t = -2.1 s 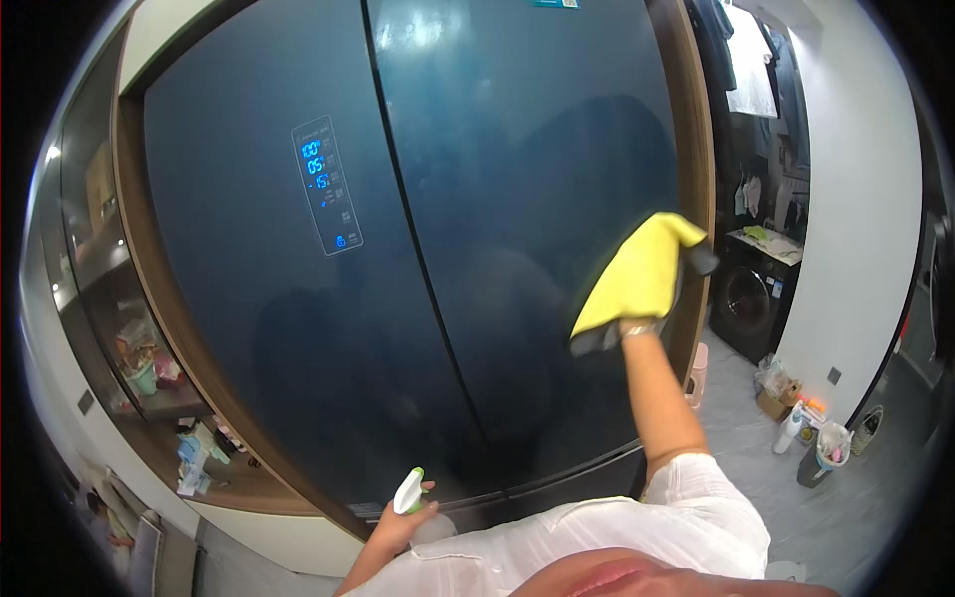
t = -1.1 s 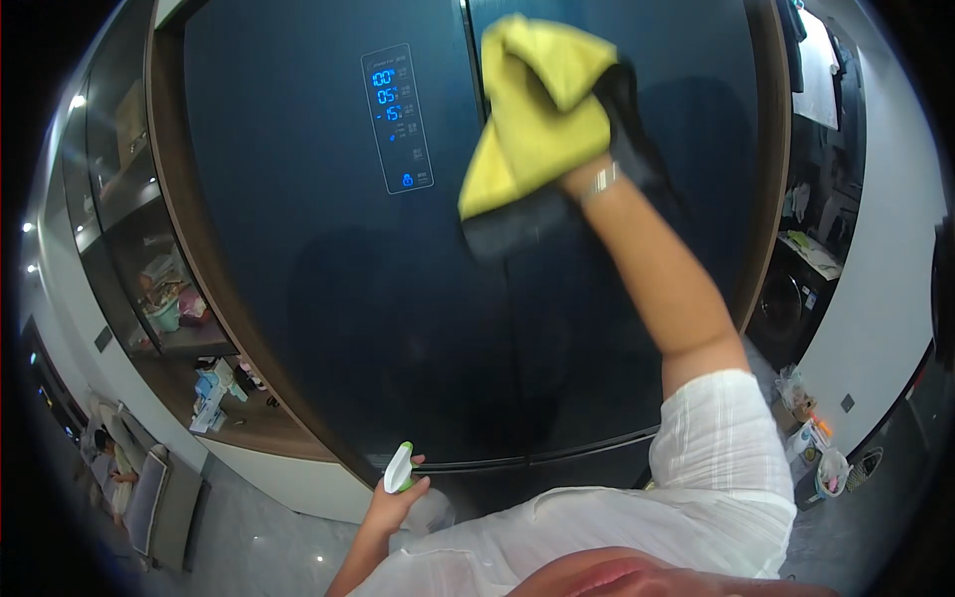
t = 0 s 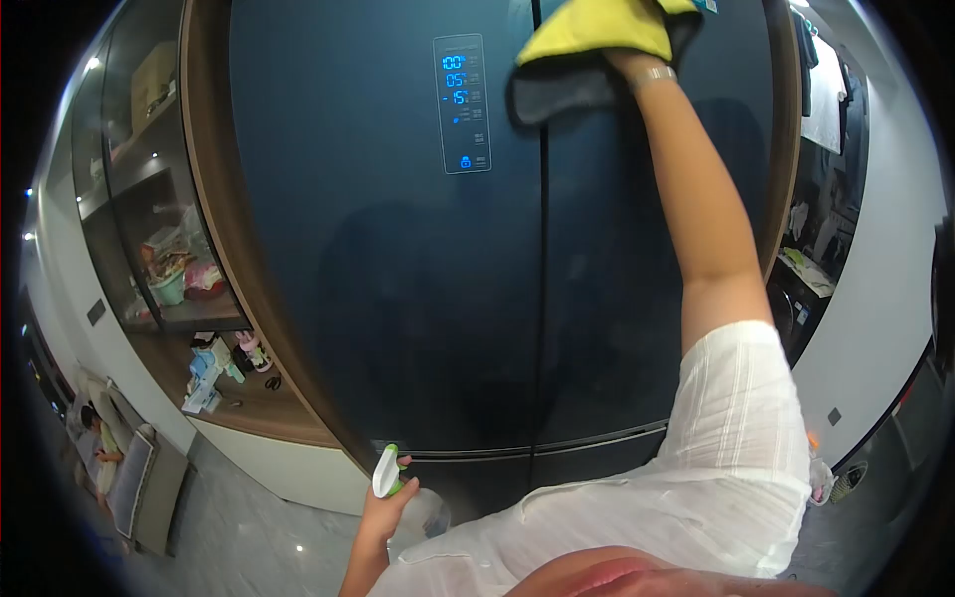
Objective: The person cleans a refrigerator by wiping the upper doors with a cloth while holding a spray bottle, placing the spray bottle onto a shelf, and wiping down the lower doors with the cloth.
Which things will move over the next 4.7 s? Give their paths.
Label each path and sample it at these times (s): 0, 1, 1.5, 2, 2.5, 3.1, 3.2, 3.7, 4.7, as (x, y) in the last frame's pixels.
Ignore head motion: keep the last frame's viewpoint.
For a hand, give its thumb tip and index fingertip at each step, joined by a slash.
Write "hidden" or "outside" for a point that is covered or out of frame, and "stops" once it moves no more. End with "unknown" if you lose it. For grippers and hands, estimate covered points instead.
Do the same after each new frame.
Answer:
yellow and gray cleaning cloth: (597, 45) (722, 105) (580, 208) (739, 119) (624, 257) (669, 200) (632, 254) (663, 223) (699, 178)
clear spray bottle with white and green nozzle: (409, 501) (411, 492) (456, 466) (458, 470) (489, 460) (477, 463) (486, 458) (491, 465) (479, 446)
left hand: (419, 482)/(407, 458) (423, 476)/(413, 452) (472, 455)/(466, 431) (474, 458)/(465, 435) (503, 450)/(497, 426) (492, 451)/(486, 428) (501, 447)/(495, 424) (507, 451)/(498, 428) (495, 438)/(489, 416)
right hand: (579, 7)/outside (714, 61)/(740, 43) (572, 208)/(575, 173) (728, 80)/(736, 72) (624, 240)/(609, 225) (651, 195)/(645, 165) (624, 242)/(609, 215) (664, 197)/(661, 183) (696, 140)/(706, 116)

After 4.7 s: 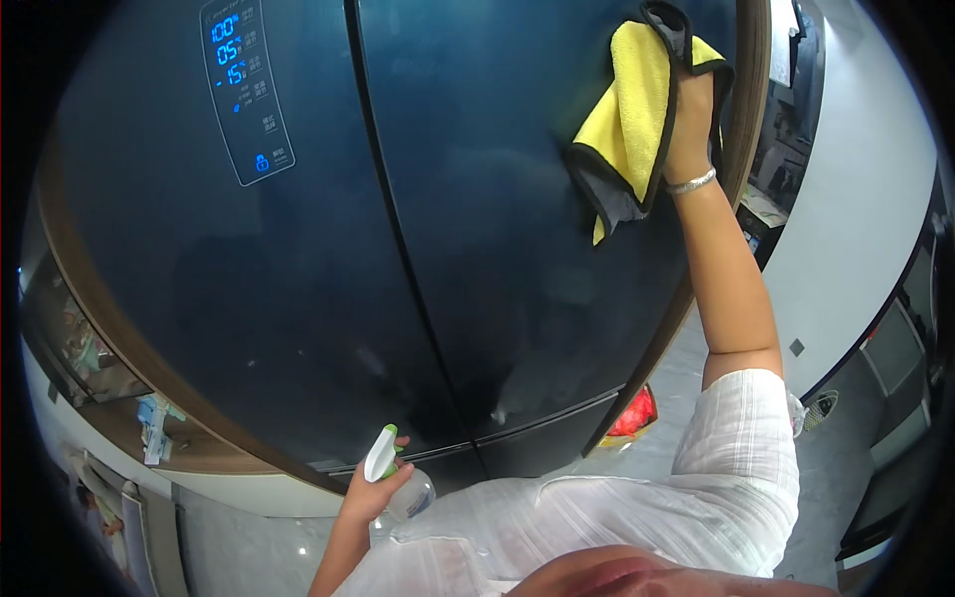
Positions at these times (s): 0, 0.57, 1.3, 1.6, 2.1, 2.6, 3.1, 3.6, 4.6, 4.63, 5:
yellow and gray cleaning cloth: (639, 116) (633, 116) (636, 107) (641, 106) (670, 177) (540, 211) (598, 285) (590, 208) (576, 181) (586, 189) (577, 180)
clear spray bottle with white and green nozzle: (400, 479) (398, 468) (402, 477) (404, 477) (402, 475) (410, 478) (418, 495) (419, 501) (429, 504) stops
left hand: (415, 469)/(405, 440) (413, 463)/(406, 433) (418, 470)/(412, 440) (419, 471)/(414, 441) (419, 470)/(414, 440) (428, 472)/(424, 442) (432, 488)/(423, 456) (432, 492)/(423, 462) (443, 494)/(434, 465) stops
right hand: (632, 63)/(648, 28) (634, 48)/(637, 15) (637, 44)/(635, 14) (638, 48)/(638, 14) (667, 144)/(682, 114) (500, 254)/(494, 233) (582, 293)/(564, 285) (556, 199)/(544, 173) (557, 176)/(536, 153) (565, 185)/(544, 164) (556, 176)/(537, 153)

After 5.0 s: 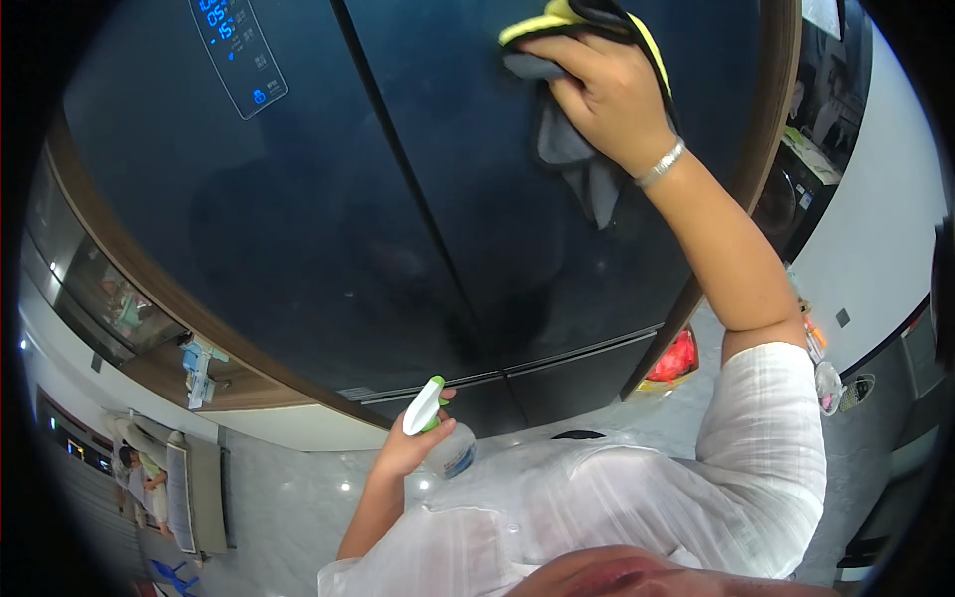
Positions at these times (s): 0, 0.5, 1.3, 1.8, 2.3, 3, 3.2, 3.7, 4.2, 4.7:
yellow and gray cleaning cloth: (580, 78) (553, 218) (544, 205) (494, 101) (549, 271) (443, 115) (491, 239) (471, 206) (471, 290) (471, 339)
clear spray bottle with white and green nozzle: (440, 434) (446, 436) (439, 436) (441, 442) (449, 454) (423, 458) (427, 457) (432, 461) (425, 467) (419, 473)
left hand: (456, 427)/(450, 394) (461, 428)/(456, 396) (457, 428)/(452, 397) (457, 433)/(452, 404) (464, 446)/(459, 416) (438, 446)/(430, 419) (440, 445)/(433, 418) (447, 449)/(441, 420) unknown
right hand: (558, 75)/(531, 51) (527, 245)/(503, 237) (516, 239)/(494, 220) (454, 84)/(429, 63) (530, 289)/(515, 279) (406, 147)/(408, 123) (468, 258)/(443, 220) (459, 236)/(424, 213) unknown

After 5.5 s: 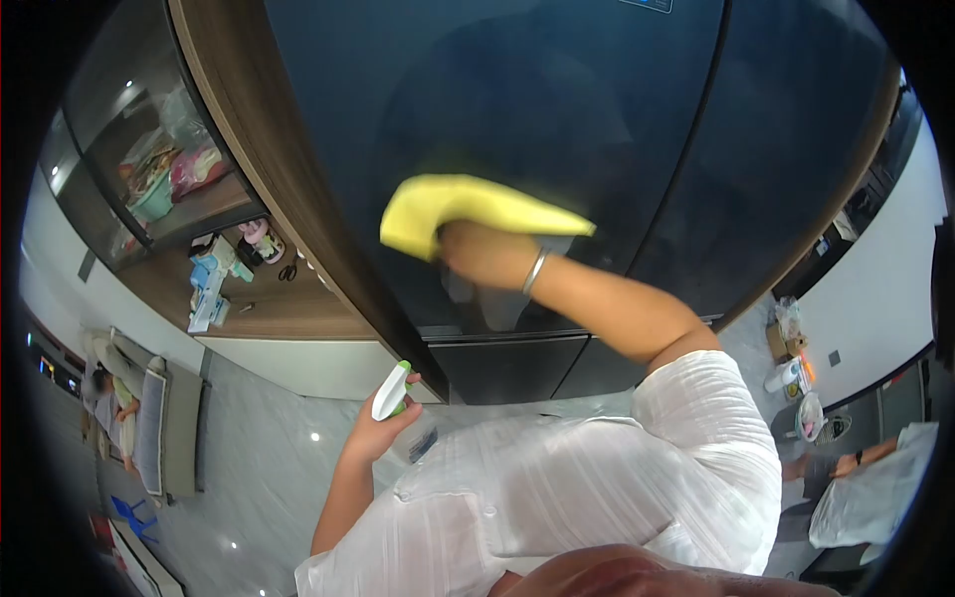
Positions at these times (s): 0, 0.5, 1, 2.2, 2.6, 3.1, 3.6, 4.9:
yellow and gray cleaning cloth: (470, 221) (558, 193) (344, 190) (586, 283) (603, 292) (466, 322) (631, 317) (673, 343)
clear spray bottle with white and green nozzle: (406, 421) (361, 421) (351, 408) (405, 394) (387, 403) (401, 399) (446, 382) (538, 328)
left hand: (422, 409)/(417, 377) (377, 414)/(380, 386) (361, 406)/(361, 375) (415, 398)/(419, 369) (398, 407)/(399, 378) (409, 398)/(409, 370) (454, 382)/(456, 355) (552, 335)/(540, 311)
right hand: (442, 247)/(437, 228) (535, 212)/(532, 191) (319, 126)/(340, 116) (660, 240)/(664, 235) (604, 270)/(616, 264) (445, 333)/(442, 309) (655, 307)/(662, 299) (710, 320)/(705, 321)

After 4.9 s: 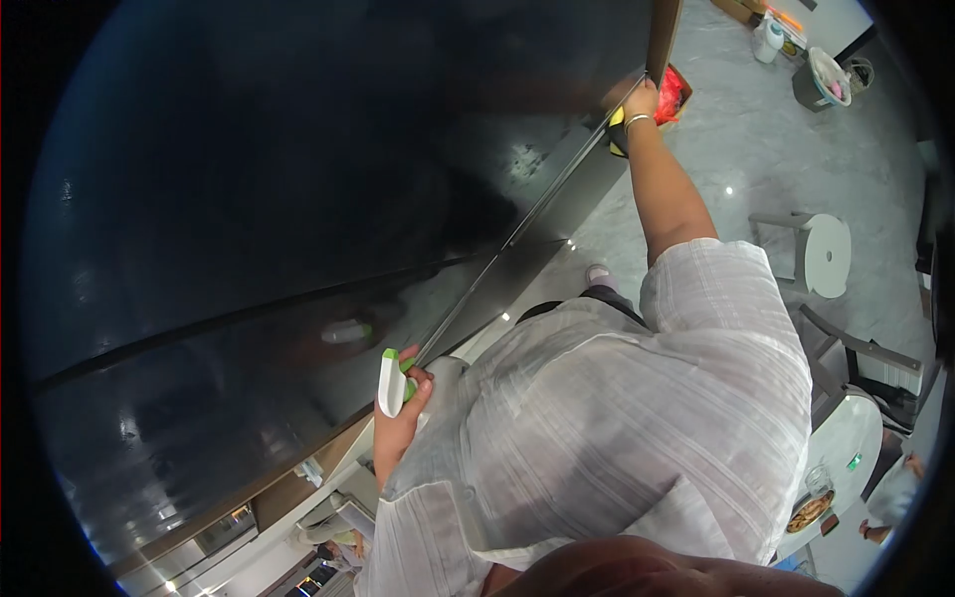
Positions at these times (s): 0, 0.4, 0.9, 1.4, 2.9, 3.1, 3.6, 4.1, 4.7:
yellow and gray cleaning cloth: (619, 130) (598, 150) (640, 59) (424, 186) (557, 267) (367, 312) outside (541, 182) hidden
clear spray bottle with white and green nozzle: (421, 382) (421, 384) (418, 388) (416, 386) (418, 400) (418, 399) (413, 401) (419, 395) (411, 392)
left hand: (434, 382)/(413, 349) (432, 385)/(416, 351) (432, 387)/(418, 350) (433, 387)/(419, 349) (430, 399)/(415, 363) (430, 399)/(415, 364) (423, 398)/(407, 365) (432, 395)/(419, 357) (424, 392)/(409, 357)
right hand: (638, 73)/(633, 75) (596, 125)/(614, 128) (618, 55)/(633, 51) (437, 196)/(437, 180) (543, 250)/(522, 243) (413, 316)/(356, 298) unknown

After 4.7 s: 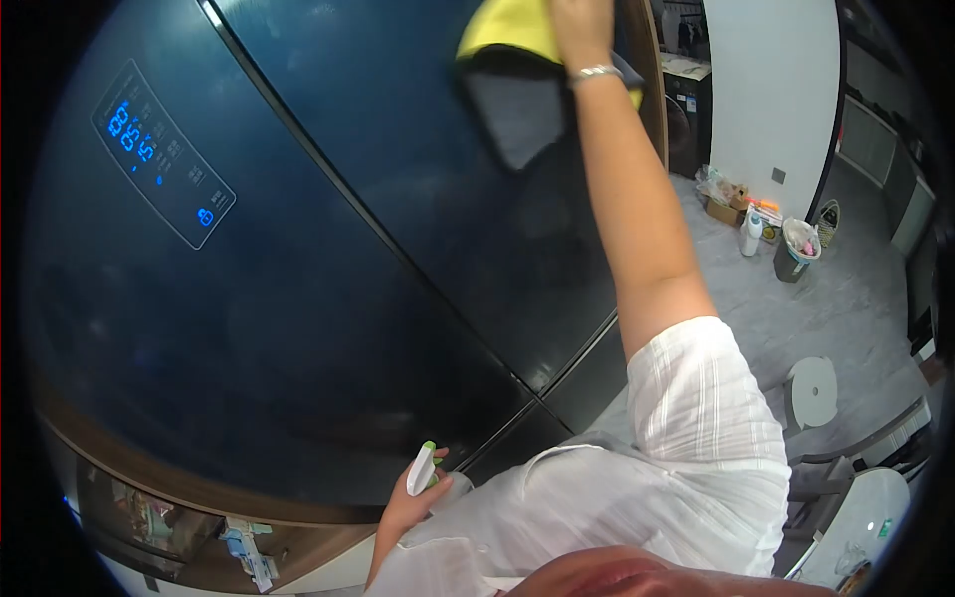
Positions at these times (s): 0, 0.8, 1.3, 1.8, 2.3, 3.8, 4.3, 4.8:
yellow and gray cleaning cloth: (522, 67) (572, 83) (297, 267) (511, 388) (528, 437) (390, 515) (407, 467) (546, 407)
clear spray bottle with white and green nozzle: (439, 482) (428, 473) (426, 476) (423, 511) (433, 537) outside outside (398, 595)
left hand: (452, 482)/(445, 454) (446, 470)/(443, 440) (443, 478)/(441, 447) (440, 515)/(437, 486) (448, 542)/(445, 513) outside/(385, 590) unknown
right hand: outside (545, 61)/(565, 42) (231, 156)/(228, 88) (497, 406)/(489, 377) (535, 422)/(537, 407) (407, 489)/(397, 488) (398, 494)/(388, 487) (540, 396)/(549, 384)

